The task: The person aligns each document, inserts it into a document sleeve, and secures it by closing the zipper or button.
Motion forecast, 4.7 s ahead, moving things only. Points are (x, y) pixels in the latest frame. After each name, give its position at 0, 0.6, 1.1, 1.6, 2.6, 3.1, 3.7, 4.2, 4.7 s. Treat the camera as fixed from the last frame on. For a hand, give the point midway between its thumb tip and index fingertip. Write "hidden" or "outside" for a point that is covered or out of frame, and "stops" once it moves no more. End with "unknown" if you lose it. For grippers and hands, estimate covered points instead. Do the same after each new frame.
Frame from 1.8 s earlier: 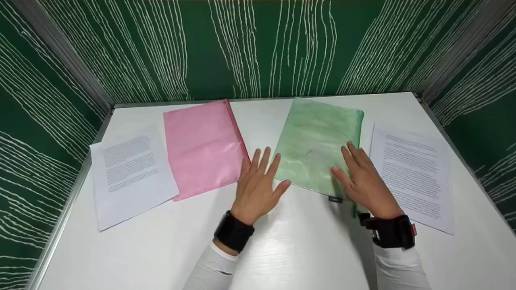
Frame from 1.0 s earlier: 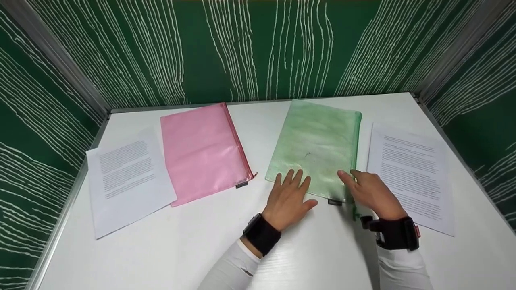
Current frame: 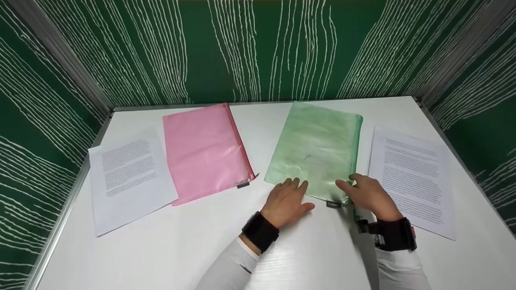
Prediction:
green mesh zipper sleeve: (316, 151) (312, 150) (311, 149) (305, 151) (293, 157) (295, 160) (296, 162) (294, 165) (291, 166)
left hand: (319, 192) (316, 195) (328, 185) (325, 172) (321, 180) (315, 173) (313, 174) (306, 169) (300, 165)
right hand: (353, 177) (346, 176) (347, 172) (342, 176) (329, 183) (334, 181) stops

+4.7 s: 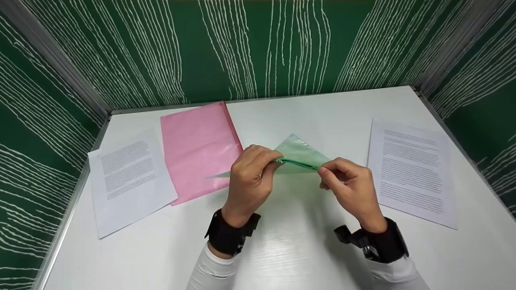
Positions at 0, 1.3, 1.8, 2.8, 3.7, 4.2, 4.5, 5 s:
green mesh zipper sleeve: (286, 160) (281, 161) (280, 161) (274, 161) (271, 161) stops
left hand: (295, 158) (285, 154) (283, 152) (266, 146) (259, 144) stops
right hand: (330, 171) (335, 169) (336, 168) (342, 164) (345, 163) stops

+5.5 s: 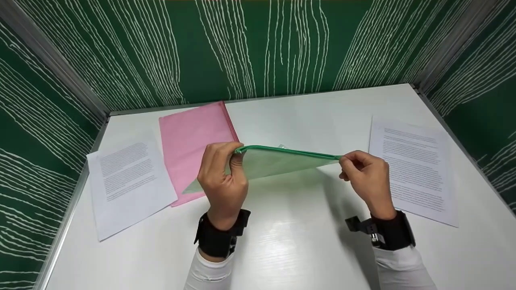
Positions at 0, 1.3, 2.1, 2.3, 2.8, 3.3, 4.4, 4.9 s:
green mesh zipper sleeve: (269, 163) (267, 164) (265, 163) (265, 163) (262, 163) (257, 163) (256, 163) (262, 167)
left hand: (253, 145) (252, 145) (246, 144) (245, 144) (239, 142) (231, 142) (229, 142) (248, 143)
right hand: (352, 161) (354, 160) (358, 158) (359, 158) (362, 157) (362, 158) (364, 158) (360, 164)

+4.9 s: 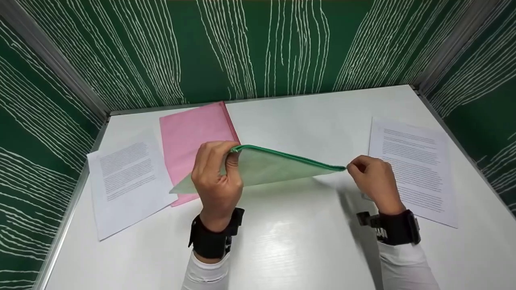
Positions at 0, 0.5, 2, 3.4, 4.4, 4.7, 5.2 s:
green mesh zipper sleeve: (263, 168) (270, 174) (300, 149) (334, 116) (318, 125) (315, 135) (318, 151)
left hand: (249, 145) (275, 154) (232, 130) (275, 152) (272, 151) (280, 150) (280, 161)
right hand: (360, 165) (333, 170) (361, 157) (387, 142) (364, 168) stops

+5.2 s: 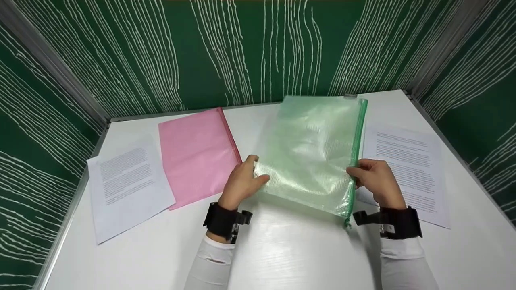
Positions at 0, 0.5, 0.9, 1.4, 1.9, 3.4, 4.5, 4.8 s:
green mesh zipper sleeve: (311, 154) (308, 163) (306, 159) (306, 157) (298, 155) stops
white printed document: (405, 172) (405, 172) (405, 172) (405, 172) (405, 172) (405, 172) (393, 173) (394, 175)
left hand: (274, 164) (274, 170) (277, 170) (280, 173) (282, 176) (379, 184) (377, 178) (381, 184)
right hand: (357, 169) (354, 171) (356, 164) (354, 165) (354, 166) (417, 180) (419, 189) (417, 191)

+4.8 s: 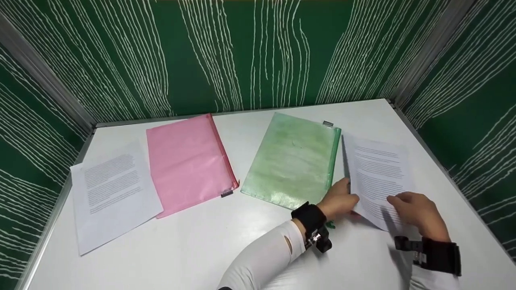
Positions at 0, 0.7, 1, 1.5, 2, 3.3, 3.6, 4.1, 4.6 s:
white printed document: (379, 180) (352, 160) (332, 144) (313, 140) (312, 140) (309, 151) (313, 154) (338, 148) (383, 136)
left hand: (367, 189) (318, 173) (291, 166) (278, 158) (275, 157) (273, 157) (277, 157) (283, 156) (313, 184)
right hand: (401, 197) (390, 177) (368, 159) (353, 156) (349, 158) (348, 167) (352, 166) (381, 159) (417, 156)

